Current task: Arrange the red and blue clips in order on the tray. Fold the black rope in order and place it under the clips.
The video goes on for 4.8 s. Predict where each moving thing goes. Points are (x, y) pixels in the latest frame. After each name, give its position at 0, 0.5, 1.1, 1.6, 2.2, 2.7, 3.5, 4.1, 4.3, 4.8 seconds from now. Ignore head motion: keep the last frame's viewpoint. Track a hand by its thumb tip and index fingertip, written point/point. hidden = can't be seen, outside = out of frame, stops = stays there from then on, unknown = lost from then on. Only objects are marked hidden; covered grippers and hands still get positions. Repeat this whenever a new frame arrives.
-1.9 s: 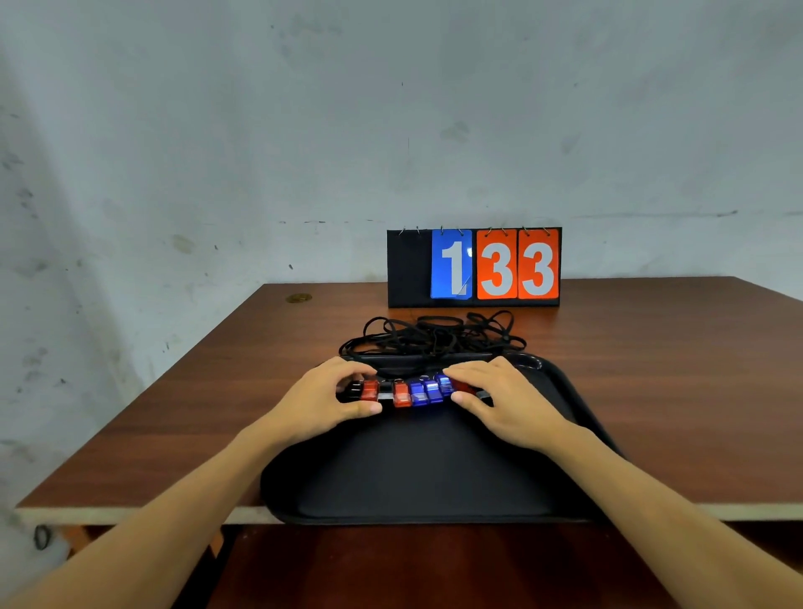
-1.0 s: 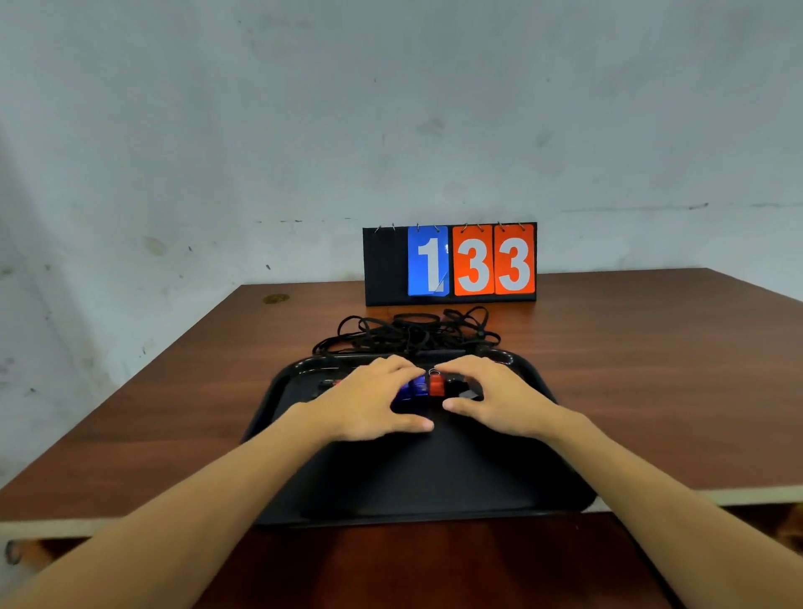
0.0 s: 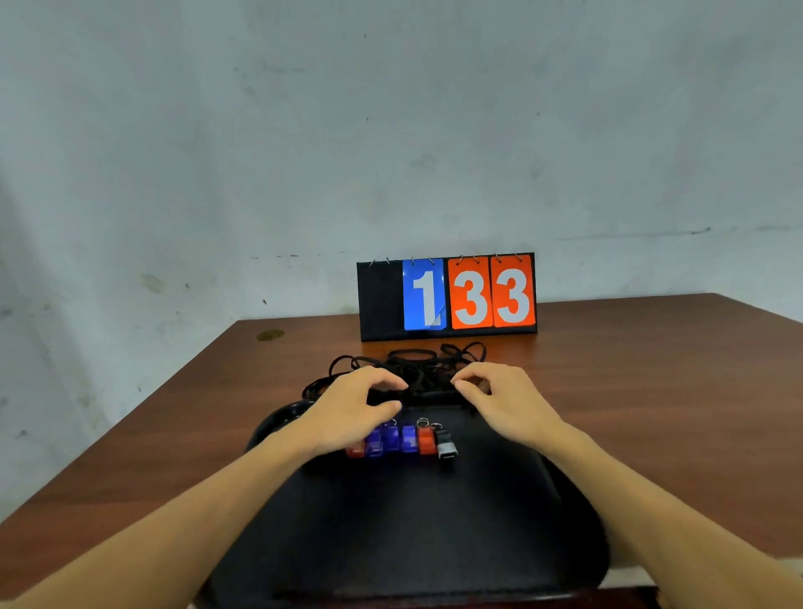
black rope: hidden hidden (428, 335) (383, 303) (363, 248) (375, 242) (449, 273) (462, 276) (477, 282) (485, 285)
left hand: (398, 399)/(410, 379) (366, 355)/(378, 359) (314, 351)/(342, 340) (376, 263)/(392, 242) (296, 241)/(297, 216) (388, 298)/(386, 274) (455, 252)/(453, 264) (421, 258)/(429, 258) (409, 269)/(424, 270) (494, 277)/(491, 281)
right hand: (456, 379)/(448, 379) (419, 346)/(423, 358) (434, 306)/(429, 304) (422, 268)/(412, 270) (365, 245)/(365, 270) (376, 205)/(372, 209) (465, 296)/(469, 256) (484, 266)/(469, 282) (503, 255)/(484, 270) (508, 241)/(488, 256)

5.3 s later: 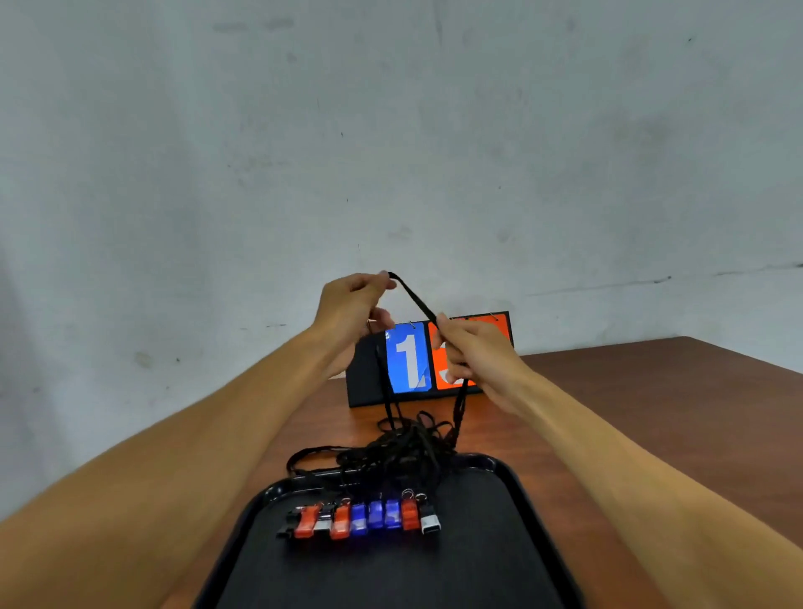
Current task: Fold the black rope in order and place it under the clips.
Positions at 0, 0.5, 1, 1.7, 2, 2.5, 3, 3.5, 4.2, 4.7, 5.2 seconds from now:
black rope: (420, 308) (444, 323) (514, 417) (490, 434) (458, 436) (401, 375) (363, 438) (304, 562) (374, 460) (310, 460) (330, 531)
tangled bunch of black ropes: (395, 455) (395, 455) (395, 455) (390, 416) (391, 433) (374, 445) stops
left hand: (387, 274)/(396, 286) (368, 361)/(378, 371) (402, 396)/(397, 391) (397, 383)/(390, 380) (395, 440)/(368, 409) (392, 381)/(399, 403) (239, 399)/(255, 435) (278, 471)/(329, 463) (306, 416)/(295, 469) (263, 406)/(254, 435) (263, 546)/(279, 536)
right hand: (437, 314)/(434, 348) (476, 299)/(458, 316) (506, 341)/(491, 356) (447, 390)/(442, 413) (447, 390)/(444, 412) (411, 370)/(411, 390) (421, 430)/(438, 475) (332, 467)/(350, 530) (445, 493)/(428, 524) (342, 493)/(325, 533) (407, 545)/(389, 540)

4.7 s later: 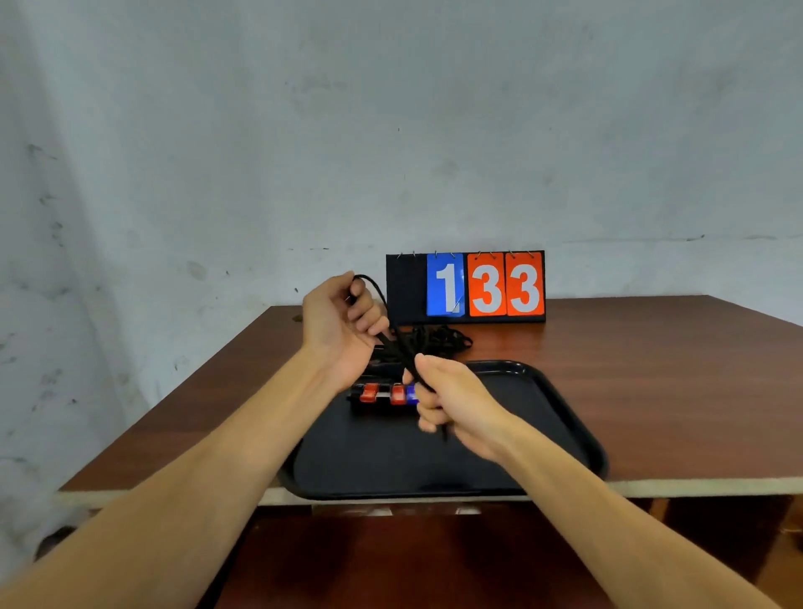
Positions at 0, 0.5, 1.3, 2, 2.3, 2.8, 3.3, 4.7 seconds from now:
black rope: (391, 329) (395, 395) (406, 419) (405, 410) stops
black rope: hidden hidden hidden hidden (352, 359) (344, 356) (353, 323) (379, 298)
left hand: (358, 279)/(357, 296) (344, 397)/(355, 392) (345, 422)/(353, 412) (343, 399)/(342, 397) (310, 364)/(313, 367) (308, 362)/(311, 367) (290, 351)/(299, 352) (339, 250)/(347, 266)
right hand: (417, 356)/(404, 383) (461, 407)/(445, 404) (463, 419)/(462, 418) (476, 402)/(469, 397) (443, 371)/(435, 368) (356, 374)/(365, 363) (361, 298)/(358, 313) (411, 308)/(406, 331)

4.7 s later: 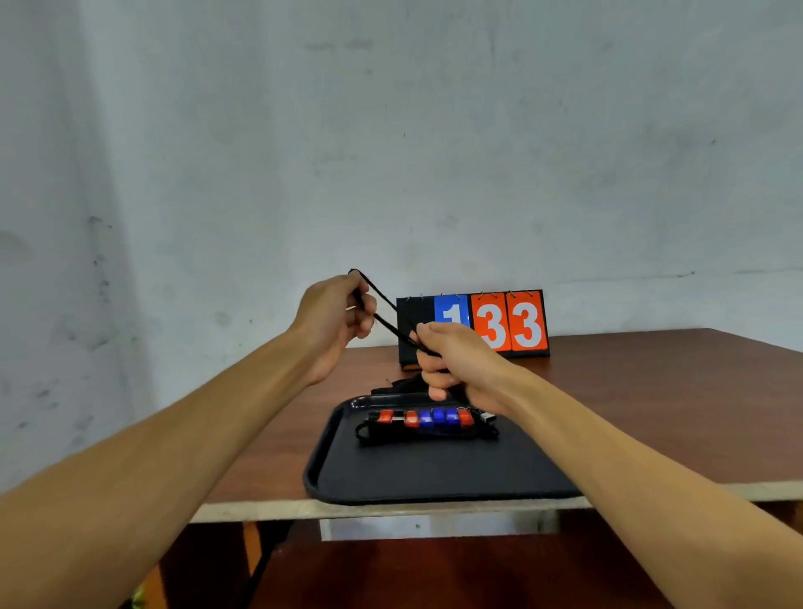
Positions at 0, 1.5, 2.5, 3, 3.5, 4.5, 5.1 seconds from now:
black rope: (391, 320) (413, 439) (421, 441) stops
black rope: hidden hidden hidden (373, 393) (374, 316) (476, 302) (456, 343)
left hand: (358, 282)/(365, 293) (359, 431)/(365, 433) (324, 400)/(334, 403) (313, 384)/(321, 400) (316, 400)/(325, 401) (438, 336)/(438, 340) (445, 330)/(447, 336)
right hand: (418, 328)/(414, 347) (469, 437)/(459, 432) (461, 401)/(458, 401) (367, 394)/(374, 389) (384, 287)/(380, 294) (525, 263)/(517, 264) (510, 325)/(516, 327)

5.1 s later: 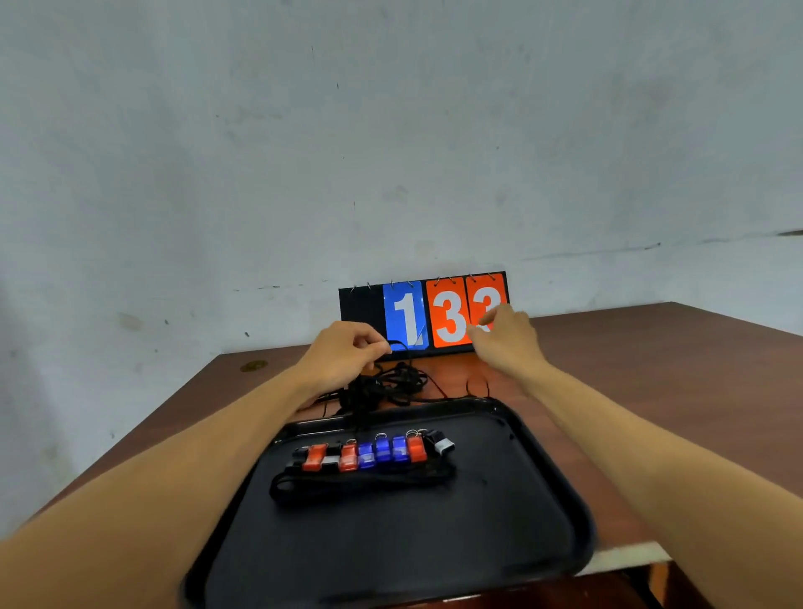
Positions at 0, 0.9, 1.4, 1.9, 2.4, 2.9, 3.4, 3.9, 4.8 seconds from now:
black rope: (404, 354) (454, 322) (469, 328) (391, 289) (235, 326) (215, 456) (280, 433) (344, 322) (367, 434)
left hand: (387, 341)/(392, 347) (371, 369)/(376, 340) (421, 397)/(409, 341) (404, 302)/(420, 324) (177, 330)/(220, 372) (179, 521)/(99, 571) (260, 474)/(233, 539) (305, 330)/(311, 380) (286, 440)/(286, 449)
right hand: (470, 326)/(477, 327) (529, 285)/(512, 298) (518, 251)/(501, 259) (455, 233)/(434, 238) (326, 293)/(298, 281) (345, 378)/(329, 374) (416, 382)/(388, 374) (395, 415)/(371, 437) (433, 443)/(419, 451)

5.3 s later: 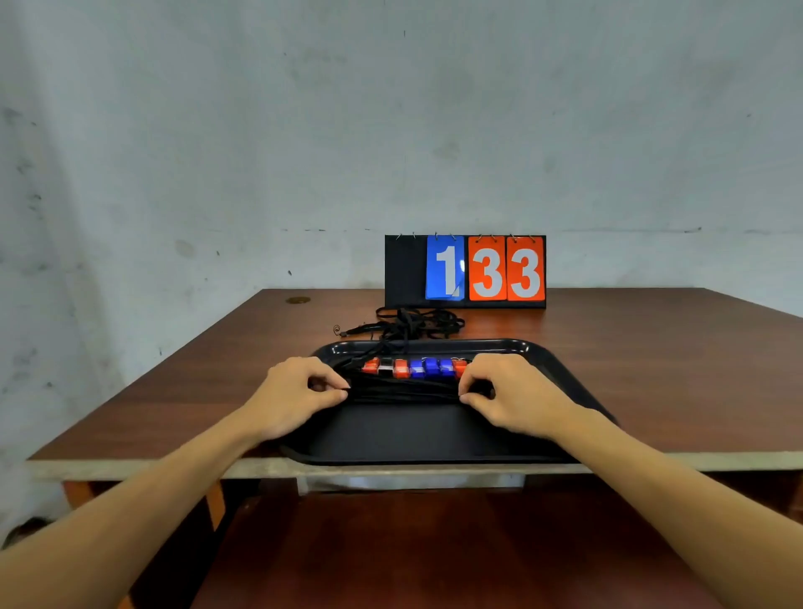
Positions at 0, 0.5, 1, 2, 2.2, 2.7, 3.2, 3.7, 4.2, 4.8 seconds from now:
black rope: (370, 353) (370, 353) (351, 361) (393, 248) (396, 204) (437, 173) (426, 238) (403, 244) (419, 278) (449, 361)
left hand: (345, 394)/(350, 389) (339, 389)/(341, 380) (309, 358)/(318, 350) (322, 335)/(314, 328) (373, 271)/(345, 245) (419, 182)/(423, 200) (418, 185)/(419, 196) (376, 229)/(378, 252) (321, 201)/(332, 220) (396, 339)/(411, 334)
right hand: (461, 398)/(456, 396) (464, 383)/(453, 376) (361, 353)/(360, 347) (404, 189)/(402, 187) (404, 143)/(400, 140) (481, 132)/(476, 133) (451, 180)/(406, 218) (421, 244)/(433, 297) (458, 294)/(449, 336) (490, 341)/(487, 352)

